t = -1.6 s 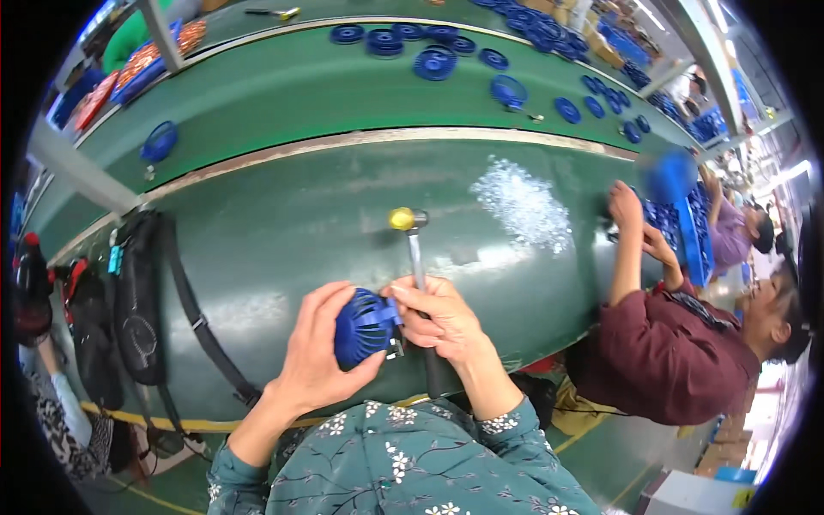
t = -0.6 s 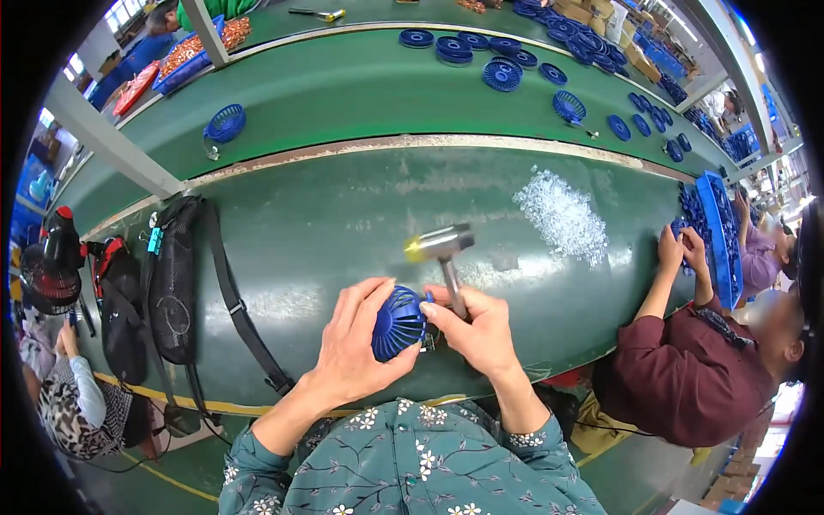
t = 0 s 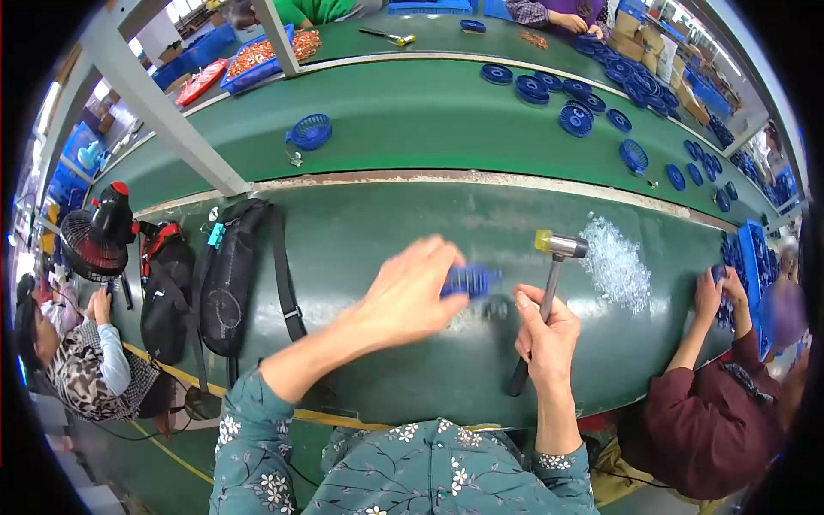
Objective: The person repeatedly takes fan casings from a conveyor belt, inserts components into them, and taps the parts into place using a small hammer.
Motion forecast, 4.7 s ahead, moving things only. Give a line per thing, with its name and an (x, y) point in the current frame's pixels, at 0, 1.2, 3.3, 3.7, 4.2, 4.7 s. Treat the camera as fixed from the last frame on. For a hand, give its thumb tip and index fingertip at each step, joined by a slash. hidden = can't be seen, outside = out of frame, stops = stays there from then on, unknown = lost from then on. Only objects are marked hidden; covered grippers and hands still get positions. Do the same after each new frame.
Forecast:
small hammer with yellow tip: (550, 286) (528, 298) hidden (531, 296) (513, 293) (530, 309)
blue fan casing: (469, 279) (521, 116) stops
left hand: (453, 295)/(454, 264) (438, 431)/(430, 423) (493, 387)/(487, 391) (436, 365)/(434, 368) (176, 340)/(184, 333) (125, 419)/(125, 290)
right hand: (519, 299)/(516, 295) (513, 296)/(506, 309) unknown

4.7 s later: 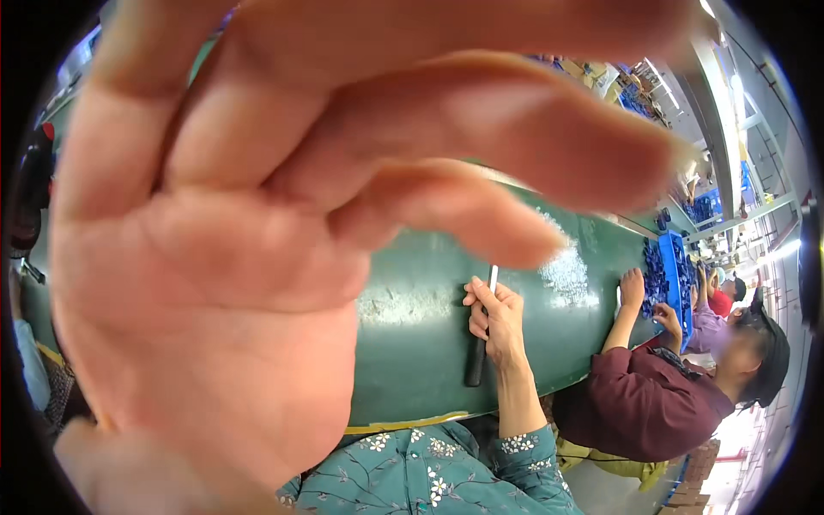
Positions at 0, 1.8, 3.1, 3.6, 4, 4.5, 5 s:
small hammer with yellow tip: (489, 296) (519, 289) (518, 381) (529, 396) (548, 360) (348, 263) (164, 308)
right hand: (490, 281)/(481, 292) (510, 260)/(497, 276) (601, 485)/(607, 466) (620, 509)/(620, 488) (639, 441)/(607, 421) (375, 246)/(382, 236) (183, 189)/(162, 173)

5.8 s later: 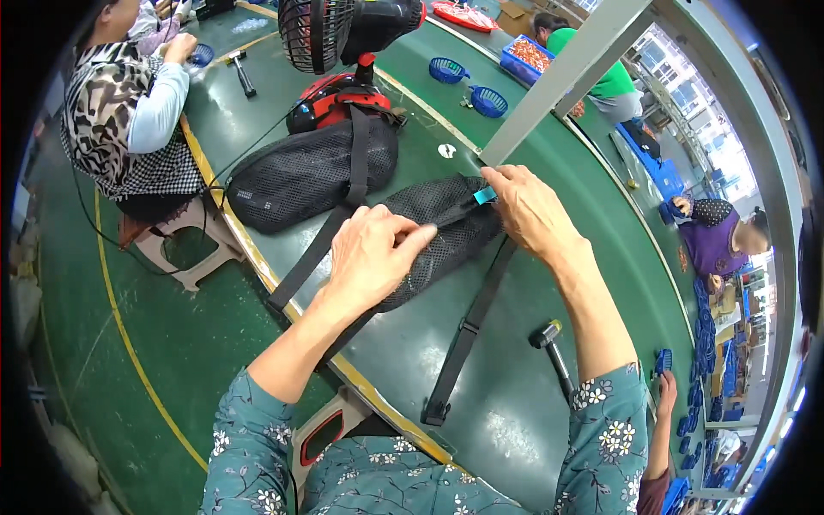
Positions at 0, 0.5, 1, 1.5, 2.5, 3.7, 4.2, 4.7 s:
small hammer with yellow tip: (558, 360) (558, 360) (558, 360) (558, 360) (569, 353) (643, 431) (640, 435) (630, 448)
blue fan casing: (447, 70) (447, 70) (447, 70) (447, 70) (447, 70) (447, 70) (447, 70) (523, 131)
black mesh bag with strap: (425, 236) (429, 234) (426, 236) (427, 239) (406, 224) (363, 186) stops
teal binder clip: (484, 194) (485, 199) (456, 217) (434, 226) (449, 219) stops
left hand: (425, 231)/(410, 234) (424, 237)/(414, 233) (420, 239)/(422, 235) (417, 242)/(416, 238) (377, 302)/(359, 273) (431, 332)/(446, 322) (533, 242)/(541, 228) (505, 150)/(508, 132)
right hand: (508, 200)/(495, 177) (500, 202)/(494, 190) (478, 223)/(473, 216) (461, 233)/(450, 217) (553, 335)/(557, 317) (641, 408)/(620, 422) (633, 414)/(613, 426) (635, 425)/(612, 438)

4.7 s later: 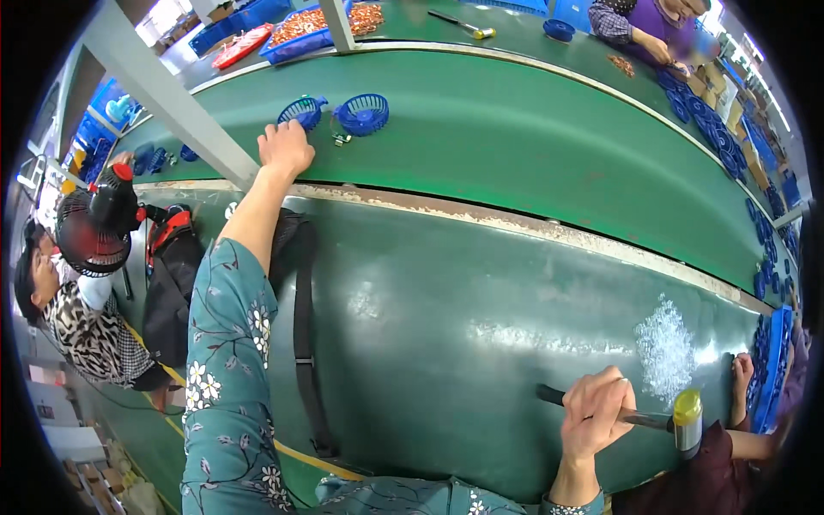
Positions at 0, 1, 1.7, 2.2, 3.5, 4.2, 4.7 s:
small hammer with yellow tip: (633, 416) (471, 470) (495, 460) (499, 467) (488, 445) (436, 481) (524, 422)
blue fan casing: (300, 115) (492, 282) (481, 330) (477, 334) (471, 323) (505, 328) (494, 369)
left hand: (301, 146)/(293, 128) (418, 362)/(458, 366) (396, 418)/(424, 415) (450, 437)/(473, 429) (451, 428)/(441, 394) (470, 415)/(473, 428) (465, 459)/(465, 441)
right hand: (623, 382)/(596, 408) (480, 415)/(509, 366) (494, 393)/(484, 393) (486, 390)/(495, 396) (490, 449)/(497, 436) (489, 445)/(477, 429) (509, 398)/(513, 401)

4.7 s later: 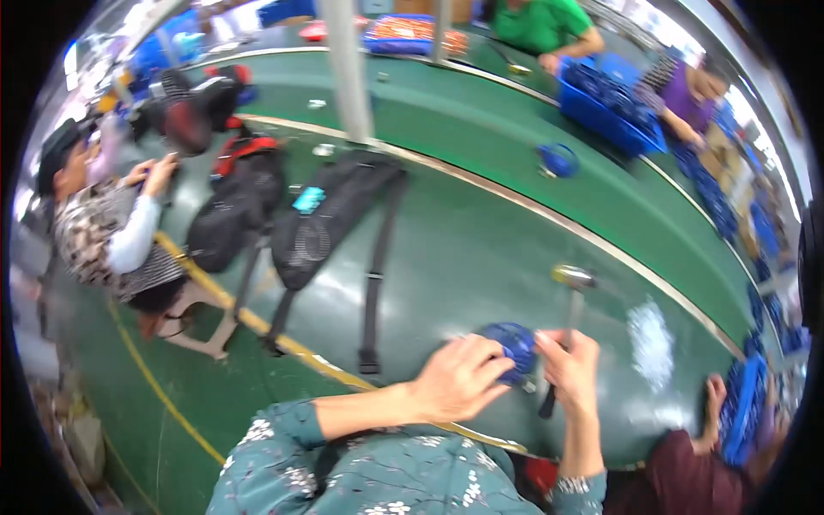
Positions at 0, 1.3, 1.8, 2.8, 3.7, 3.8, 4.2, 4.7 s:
small hammer with yellow tip: (568, 328) (638, 310) (631, 304) (567, 334) (563, 340) (554, 339) (563, 347) (572, 345)
blue fan casing: (506, 350) (516, 346) (511, 344) (532, 354) stops
left hand: (502, 387)/(509, 363) (479, 377)/(497, 354) (483, 376)/(499, 351) (501, 382)/(518, 317) (503, 385)/(514, 318) (502, 384)/(514, 318) (503, 371)/(508, 309) (520, 360)/(502, 319)
right hand: (542, 337)/(542, 344) (631, 317)/(634, 325) (627, 319)/(633, 322) (555, 331)/(540, 336) (540, 347)/(531, 334) (535, 351)/(534, 337) (533, 356)/(527, 349) (549, 348)/(543, 347)

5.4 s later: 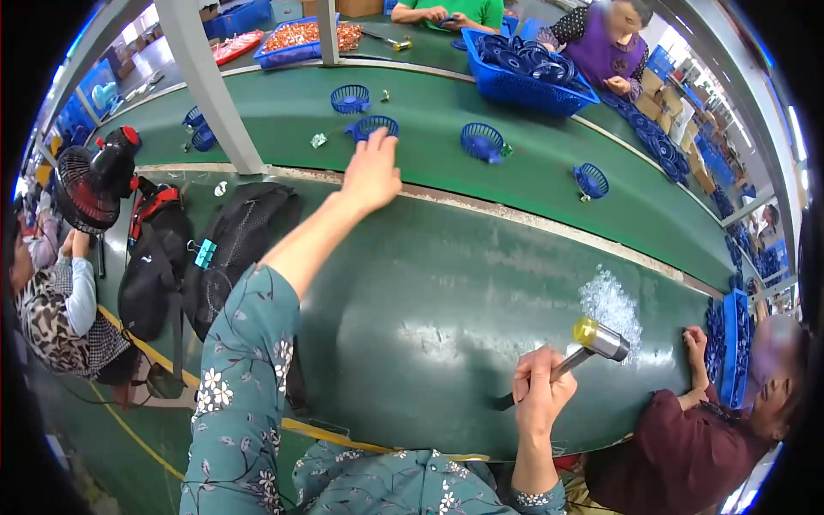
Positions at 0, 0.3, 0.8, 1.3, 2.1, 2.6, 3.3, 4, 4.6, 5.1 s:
small hammer with yellow tip: (573, 360) (558, 338) (527, 321) (510, 326) (458, 365) (450, 366) (425, 394) (486, 323) (489, 368) (604, 339)
blue fan casing: (375, 130) (387, 145) (459, 355) (444, 426) (421, 371) (436, 361) (450, 384) (470, 387) (467, 376) (481, 382)
left hand: (394, 172)/(394, 140) (397, 168)/(389, 151) (479, 410)/(490, 356) (406, 349)/(418, 347) (416, 358)/(429, 353) (419, 355)/(416, 333) (426, 353)/(430, 372) (439, 398)/(451, 379) (438, 391)/(451, 377) (422, 388)/(435, 372)
right hand: (550, 347)/(527, 369) (528, 334)/(514, 351) (504, 322)/(491, 331) (493, 327)/(490, 355) (437, 376)/(437, 368) (457, 390)/(463, 366) (444, 396)/(441, 381) (473, 343)/(479, 353) (500, 386)/(507, 369) (593, 348)/(594, 350)

